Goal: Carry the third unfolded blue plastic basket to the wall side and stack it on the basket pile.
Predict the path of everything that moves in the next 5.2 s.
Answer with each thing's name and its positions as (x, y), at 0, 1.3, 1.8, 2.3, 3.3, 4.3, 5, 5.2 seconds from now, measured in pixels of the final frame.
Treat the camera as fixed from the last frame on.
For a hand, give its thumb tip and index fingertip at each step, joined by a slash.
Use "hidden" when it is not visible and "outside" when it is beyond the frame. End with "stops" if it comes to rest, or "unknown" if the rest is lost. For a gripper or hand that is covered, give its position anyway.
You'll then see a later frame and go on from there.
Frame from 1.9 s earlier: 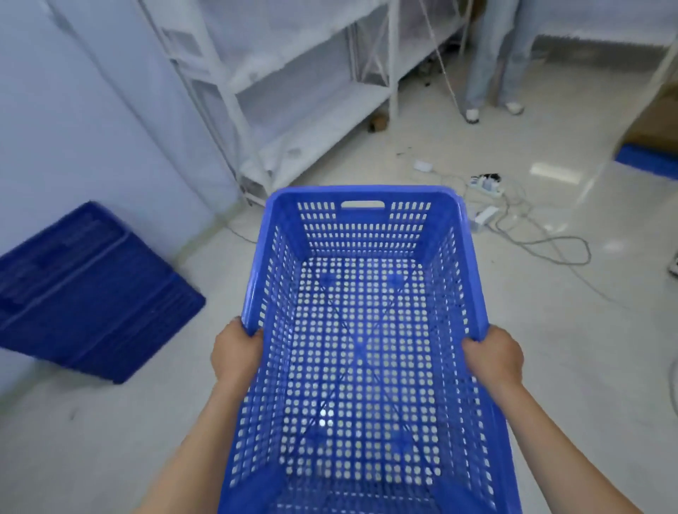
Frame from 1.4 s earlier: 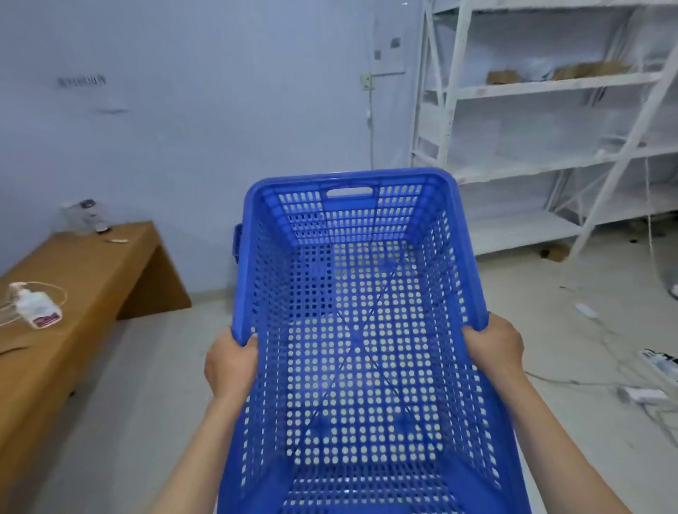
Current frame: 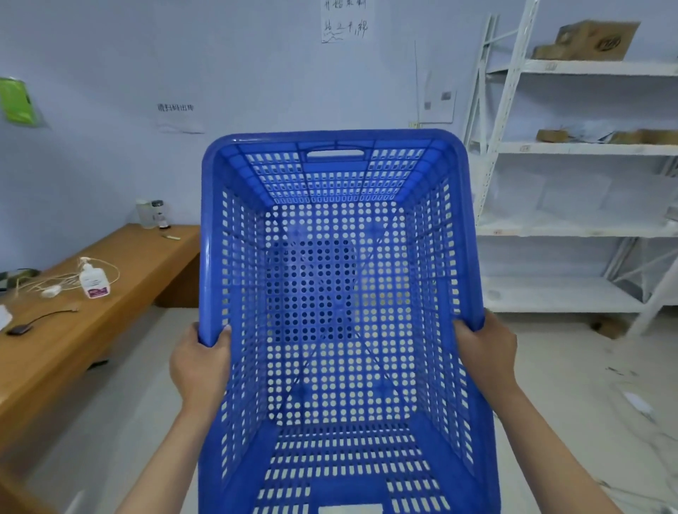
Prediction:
light blue perforated plastic basket: (341, 323) (317, 240) (312, 244) (305, 244) (305, 235) (309, 240) stops
left hand: (226, 326)/(221, 331) (282, 229)/(278, 233) (304, 242)/(303, 244) (303, 237)/(303, 237) (297, 213)/(297, 214) (261, 219)/(253, 218) (264, 220)/(260, 219) (263, 219)/(260, 220)
right hand: (462, 321)/(471, 335) (359, 195)/(361, 195) (320, 185)/(320, 184) (315, 196)/(311, 190) (348, 213)/(355, 212) (349, 219)/(354, 221) (354, 218)/(359, 219) (355, 218)/(360, 220)

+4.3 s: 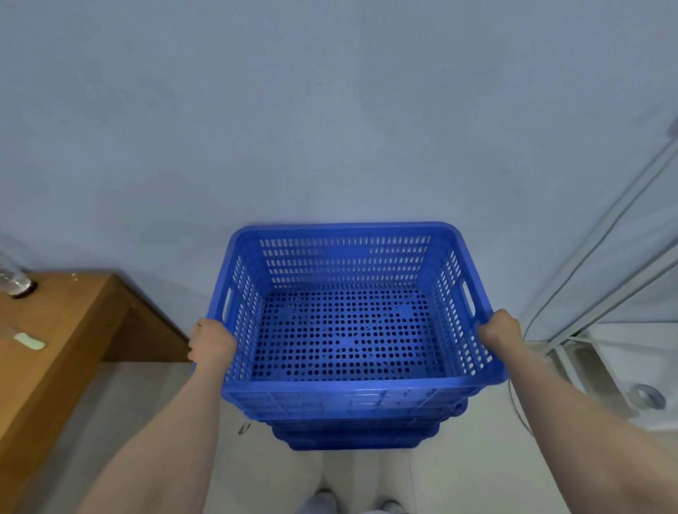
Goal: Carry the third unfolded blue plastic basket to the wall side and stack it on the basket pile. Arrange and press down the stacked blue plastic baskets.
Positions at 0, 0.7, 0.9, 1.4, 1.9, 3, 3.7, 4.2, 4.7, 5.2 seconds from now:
light blue perforated plastic basket: (352, 320) (362, 315) (361, 316) (356, 317) (354, 319) (355, 296) stops
left hand: (220, 339)/(199, 329) (231, 336)/(220, 330) (227, 337)/(219, 334) (226, 332)/(216, 334) (265, 355)/(249, 336) (338, 428)/(329, 410) (337, 434)/(323, 420) (327, 448)/(328, 430) (332, 448)/(328, 428) (332, 462)/(326, 442)
right hand: (480, 326)/(492, 326) (494, 321)/(507, 322) (498, 324)/(510, 324) (495, 332)/(507, 319) (500, 354)/(516, 330) (375, 428)/(393, 410) (368, 425)/(388, 414) (364, 448)/(375, 434) (367, 452)/(376, 431) (371, 459)/(376, 435)

